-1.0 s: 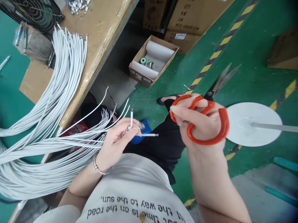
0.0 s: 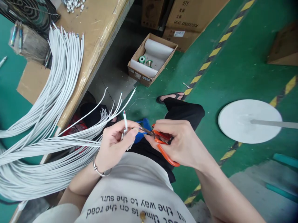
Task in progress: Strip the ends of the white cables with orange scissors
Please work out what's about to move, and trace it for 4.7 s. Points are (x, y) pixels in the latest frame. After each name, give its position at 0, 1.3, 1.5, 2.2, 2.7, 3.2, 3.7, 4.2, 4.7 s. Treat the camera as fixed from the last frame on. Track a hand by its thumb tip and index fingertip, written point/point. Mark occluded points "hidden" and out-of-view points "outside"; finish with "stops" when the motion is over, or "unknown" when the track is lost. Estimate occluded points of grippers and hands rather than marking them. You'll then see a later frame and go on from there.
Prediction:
orange-handled scissors: (159, 139) (161, 141) (161, 141) (165, 122) (164, 127) (180, 112) (160, 137) (161, 139) (165, 137)
left hand: (139, 127)/(140, 131) (137, 129)/(141, 132) (137, 129)/(141, 132) (145, 136)/(150, 141) (136, 128)/(146, 128) (143, 130)/(141, 145) (141, 130)/(142, 131) (141, 132)/(142, 132) (142, 133)/(145, 135)
right hand: (148, 135)/(172, 142) (151, 137)/(174, 144) (152, 136)/(174, 145) (142, 123)/(144, 120) (138, 126)/(154, 133) (151, 111)/(162, 122) (145, 136)/(166, 142) (151, 136)/(173, 143) (155, 130)/(181, 141)

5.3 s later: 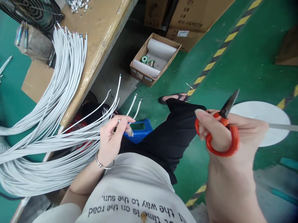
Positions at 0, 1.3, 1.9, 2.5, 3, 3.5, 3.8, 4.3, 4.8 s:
orange-handled scissors: (221, 122) (166, 121) (177, 121) (159, 134) (163, 138) (158, 140) (158, 141) (154, 141) (171, 130)
left hand: (126, 118)/(134, 123) (136, 129)/(130, 137) (138, 131)/(132, 138) (142, 134)/(143, 139) (137, 129)/(139, 132) (138, 131)/(138, 132) (138, 132)/(139, 132) (139, 130)/(141, 130) (131, 130)/(135, 133)
right hand: (191, 113)/(204, 135) (143, 117)/(148, 126) (156, 116)/(159, 124) (135, 128)/(149, 136) (144, 135)/(170, 143) (148, 136)/(170, 146) (148, 136)/(170, 146) (148, 133)/(162, 147) (155, 124)/(170, 134)

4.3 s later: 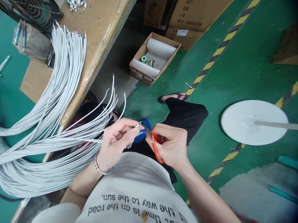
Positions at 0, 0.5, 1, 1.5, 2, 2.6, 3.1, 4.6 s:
orange-handled scissors: (154, 140) (172, 129) (153, 141) (154, 141) (160, 128) (180, 112) (158, 129) (205, 114)
left hand: (140, 129)/(142, 129) (132, 129)/(136, 133) (134, 132)/(136, 134) (134, 132)/(136, 134) (133, 129)/(133, 134) (139, 134)/(138, 141) (134, 131)/(136, 141) (63, 109)/(61, 104)
right hand: (148, 132)/(163, 146) (156, 123)/(170, 134) (148, 140)/(159, 143) (148, 138)/(164, 142) (138, 124)/(159, 138) (155, 105)/(163, 129) (136, 127)/(137, 131) (180, 107)/(192, 119)

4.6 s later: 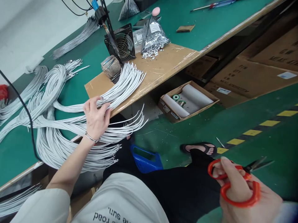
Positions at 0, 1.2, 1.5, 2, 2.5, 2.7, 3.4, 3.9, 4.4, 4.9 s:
orange-handled scissors: (241, 176) (236, 178) (234, 182) (194, 160) (193, 159) (195, 165) (189, 165) (211, 166) (183, 175) (181, 174)
thick bunch of white cables: (122, 98) (113, 115) (126, 126) (116, 144) (119, 144) stops
left hand: (110, 109)/(110, 105) (138, 117)/(125, 113) (183, 121)/(170, 124) (168, 144)/(162, 145) (168, 154)/(160, 157) (169, 154)/(163, 161) (168, 156)/(160, 159) (167, 152)/(165, 154) stops
right hand: (214, 155)/(223, 174) (211, 158)/(220, 177) (210, 162)/(212, 175) (171, 147)/(170, 147) (164, 150)/(168, 153) (164, 152)/(169, 158) (167, 152)/(167, 156) (188, 153)/(192, 169) (166, 165)/(184, 180) (168, 161)/(192, 182)

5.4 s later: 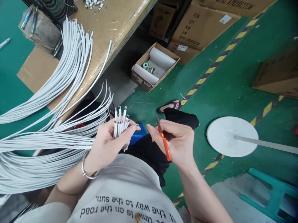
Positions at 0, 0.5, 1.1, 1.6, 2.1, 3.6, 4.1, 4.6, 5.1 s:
orange-handled scissors: (162, 137) (153, 141) (153, 141) (152, 141) (152, 142) (153, 144) (154, 145) (156, 143) (154, 142)
right hand: (146, 129)/(167, 143) (146, 135)/(163, 147) (146, 136)/(163, 148) (147, 136)/(163, 148) (148, 133)/(161, 148) (142, 137)/(160, 146) (144, 139)/(166, 146) (145, 134)/(168, 145) (146, 136)/(166, 145)

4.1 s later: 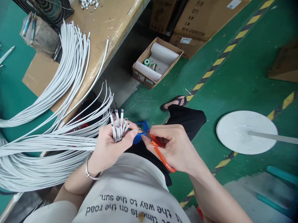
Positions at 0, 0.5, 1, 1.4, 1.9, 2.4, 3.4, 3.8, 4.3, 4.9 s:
orange-handled scissors: (156, 144) (158, 142) (156, 141) (155, 141) (155, 142) (155, 142) (155, 144) (155, 146) (147, 142) (152, 138)
thick bunch of white cables: (89, 144) (89, 144) (87, 145) (87, 144) (87, 145) (86, 145) (86, 145) (85, 146) (86, 145) (81, 145)
left hand: (135, 130)/(136, 135) (136, 129)/(138, 134) (135, 125)/(137, 130) (134, 126)/(137, 131) (134, 128)/(137, 137) (134, 129)/(139, 138) (135, 131)/(139, 141) (135, 132)/(138, 143) (134, 128)/(138, 136) (127, 125)/(131, 135)
right hand: (146, 138)/(169, 144) (147, 133)/(171, 143) (148, 135)/(169, 144) (149, 136)/(168, 146) (148, 136)/(167, 146) (148, 137)/(167, 147) (150, 138)/(167, 149) (149, 139)/(164, 149) (139, 134)/(150, 148) (145, 131)/(161, 144)

